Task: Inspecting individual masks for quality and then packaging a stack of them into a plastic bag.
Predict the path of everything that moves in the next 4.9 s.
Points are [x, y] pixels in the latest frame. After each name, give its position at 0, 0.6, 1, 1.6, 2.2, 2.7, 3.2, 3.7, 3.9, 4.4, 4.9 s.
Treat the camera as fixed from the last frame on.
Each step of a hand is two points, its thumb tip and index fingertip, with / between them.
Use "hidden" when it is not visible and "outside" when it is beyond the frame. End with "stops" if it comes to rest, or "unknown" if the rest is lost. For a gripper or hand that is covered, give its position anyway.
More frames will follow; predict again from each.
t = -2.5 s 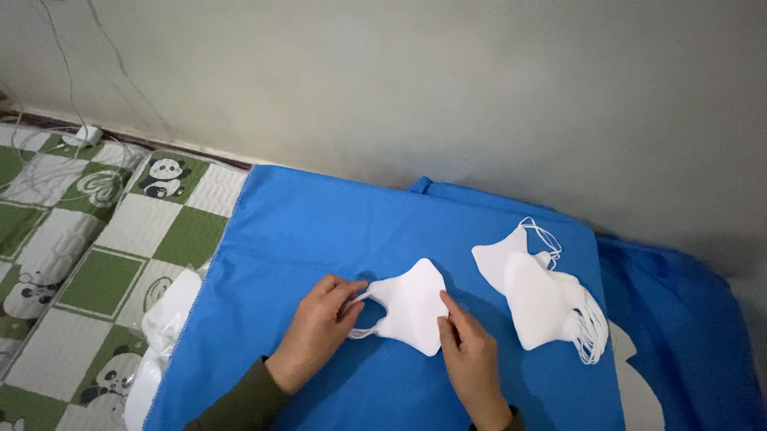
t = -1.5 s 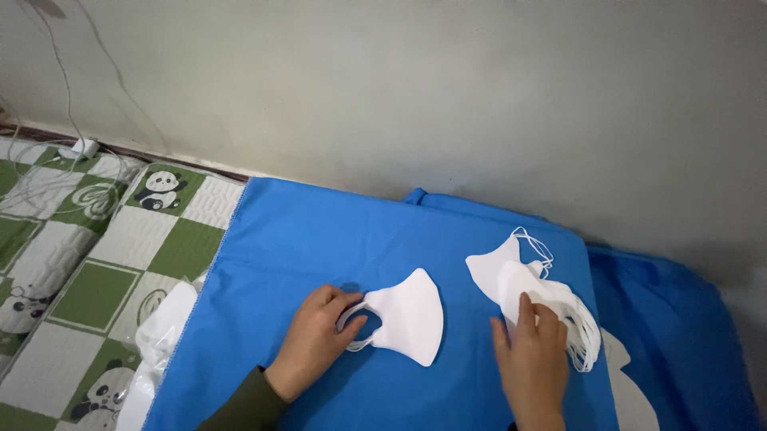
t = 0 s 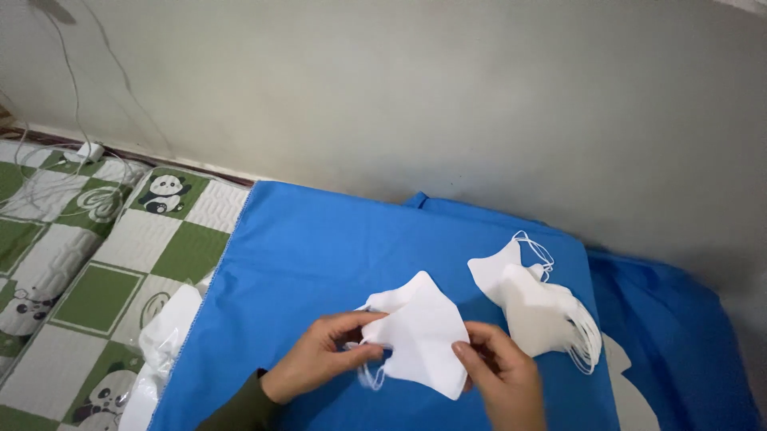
white face mask: [422, 340] [412, 316] [408, 314] [404, 313] [409, 311] [409, 311] [409, 311] [409, 311] [409, 311] hidden hidden
white face mask: [537, 312] [537, 312] [537, 312] [537, 312] [537, 312] [532, 293] [537, 293] [529, 303] [450, 340] [413, 305] [407, 305]
left hand: [381, 352]/[392, 323] [360, 318]/[370, 297] [356, 315]/[363, 295] [352, 321]/[360, 296] [361, 321]/[359, 294] [361, 321]/[358, 296] [361, 320]/[359, 295] [372, 324]/[364, 290] [380, 359]/[386, 286] [360, 316]/[370, 293] [356, 316]/[364, 295]
right hand: [458, 348]/[455, 333] [440, 325]/[446, 298] [436, 322]/[442, 296] [431, 326]/[433, 300] [485, 318]/[504, 292] [507, 322]/[523, 299] [517, 312]/[527, 299] [559, 331]/[566, 323] [492, 365]/[490, 347] [446, 322]/[455, 293] [436, 323]/[441, 296]

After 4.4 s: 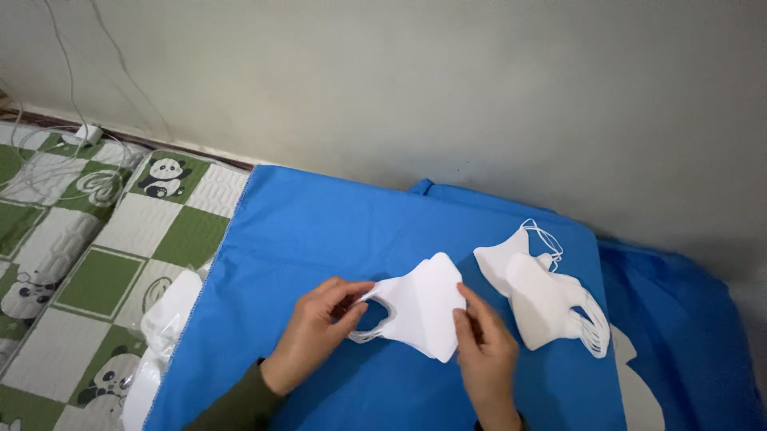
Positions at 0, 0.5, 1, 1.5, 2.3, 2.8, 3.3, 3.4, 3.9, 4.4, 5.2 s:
white face mask: [542, 303] [542, 303] [542, 303] [542, 303] [542, 303] [544, 289] [507, 314] [446, 328] [422, 308] stops
left hand: [364, 310]/[374, 287] [360, 309]/[369, 288] [355, 315]/[367, 291] [358, 319]/[367, 293] [364, 318]/[365, 288] [365, 318]/[364, 286] [380, 317]/[371, 271] [378, 339]/[378, 265] [358, 308]/[366, 283] [359, 317]/[367, 288] [365, 316]/[365, 285]
right hand: [453, 317]/[462, 288] [441, 318]/[447, 291] [437, 318]/[443, 292] [438, 324]/[443, 288] [510, 313]/[539, 289] [519, 310]/[532, 298] [525, 342]/[527, 328] [490, 356]/[490, 333] [450, 323]/[456, 291] [442, 323]/[443, 294] [458, 321]/[464, 293]

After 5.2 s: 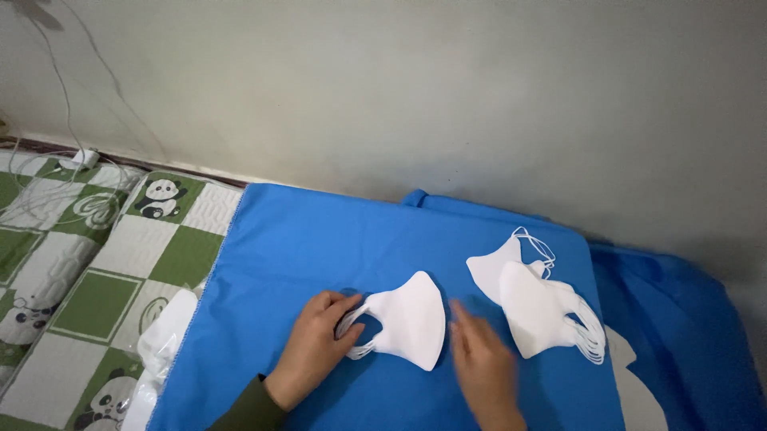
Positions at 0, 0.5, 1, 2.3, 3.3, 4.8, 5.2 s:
white face mask: [535, 310] [535, 310] [528, 301] [410, 317] [404, 315] [404, 315] hidden
white face mask: hidden hidden hidden [536, 309] [536, 309] [458, 325] [426, 313]
left hand: [361, 330]/[360, 299] [365, 328]/[360, 298] [367, 329]/[362, 297] [353, 322]/[363, 299] [354, 324]/[362, 302] [371, 352]/[358, 269] [361, 325]/[364, 285]
right hand: [453, 331]/[458, 303] [502, 323]/[523, 301] [540, 327]/[547, 314] [439, 334]/[447, 301] [435, 338]/[439, 309] [491, 357]/[500, 314] [453, 324]/[464, 294]

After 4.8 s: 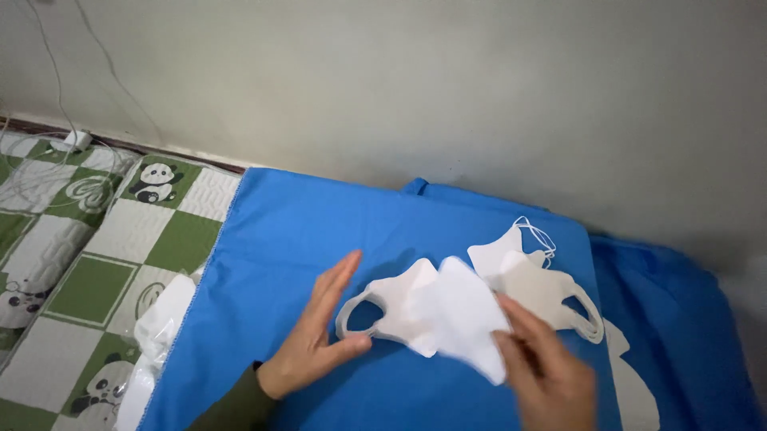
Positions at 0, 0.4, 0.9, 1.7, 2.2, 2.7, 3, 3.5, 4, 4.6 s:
white face mask: [460, 316] [428, 303] [411, 307] [416, 309] [416, 309] [416, 309] [416, 309] [416, 309] hidden hidden
white face mask: [538, 293] [538, 293] [538, 293] [538, 293] [538, 293] [542, 289] [545, 295] [424, 327] [418, 304] [413, 307]
left hand: [373, 342]/[361, 257] [362, 314]/[366, 274] [359, 313]/[365, 288] [362, 315]/[361, 284] [367, 316]/[360, 280] [367, 318]/[358, 283] [369, 317]/[359, 280] [379, 360]/[384, 285] [358, 309]/[365, 285] [357, 317]/[362, 288]
right hand: [493, 348]/[504, 306] [455, 315]/[466, 285] [436, 319]/[441, 291] [447, 322]/[456, 290] [507, 306]/[535, 280] [534, 307]/[540, 289] [556, 303]/[561, 288] [461, 341]/[454, 332] [444, 313]/[455, 280] [440, 316]/[443, 289]

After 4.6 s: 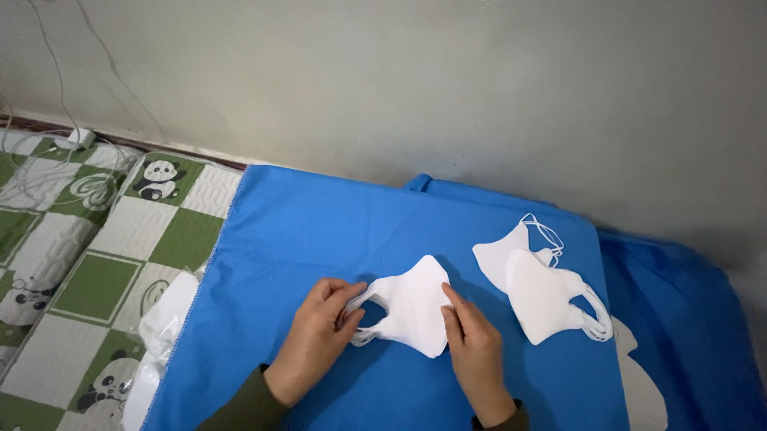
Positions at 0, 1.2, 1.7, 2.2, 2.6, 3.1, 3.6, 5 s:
white face mask: [543, 297] [543, 297] [539, 282] [548, 283] [526, 287] [433, 302] [417, 305] [420, 306]
left hand: [359, 316]/[364, 286] [367, 315]/[361, 284] [365, 316]/[360, 286] [368, 317]/[361, 282] [377, 316]/[365, 267] [366, 318]/[369, 273] [358, 311]/[366, 288] [368, 313]/[361, 281]
right hand: [443, 313]/[446, 286] [508, 311]/[530, 282] [520, 311]/[537, 288] [539, 306]/[547, 282] [551, 298]/[558, 284] [465, 311]/[480, 279] [442, 315]/[448, 287] [510, 308]/[535, 282]

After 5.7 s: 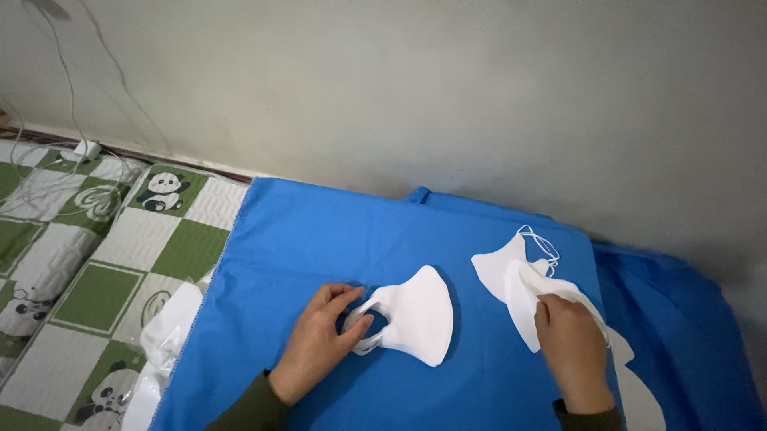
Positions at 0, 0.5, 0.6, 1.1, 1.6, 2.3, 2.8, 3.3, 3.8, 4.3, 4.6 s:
white face mask: [544, 290] [493, 307] [440, 326] [431, 310] [421, 315] stops
white face mask: hidden [538, 300] [538, 300] [538, 300] [538, 300] [538, 300] [538, 300] [538, 300] [534, 295] [482, 311] [425, 323]
left hand: [368, 322]/[362, 292] [380, 344]/[370, 268] [372, 375]/[376, 275] [360, 318]/[369, 289] [359, 320]/[366, 293] [356, 324]/[366, 297] [356, 323]/[364, 297] [368, 325]/[363, 287] [370, 325]/[363, 285] [385, 354]/[372, 274] [382, 359]/[391, 309]
right hand: [541, 308]/[544, 302] [523, 340]/[528, 322] [486, 353]/[489, 336] [466, 323]/[472, 291] [450, 327]/[452, 300] [443, 334]/[442, 303] [446, 332]/[443, 302] [512, 320]/[531, 300] [547, 317]/[552, 310] [517, 359]/[520, 339] [470, 353]/[470, 331]

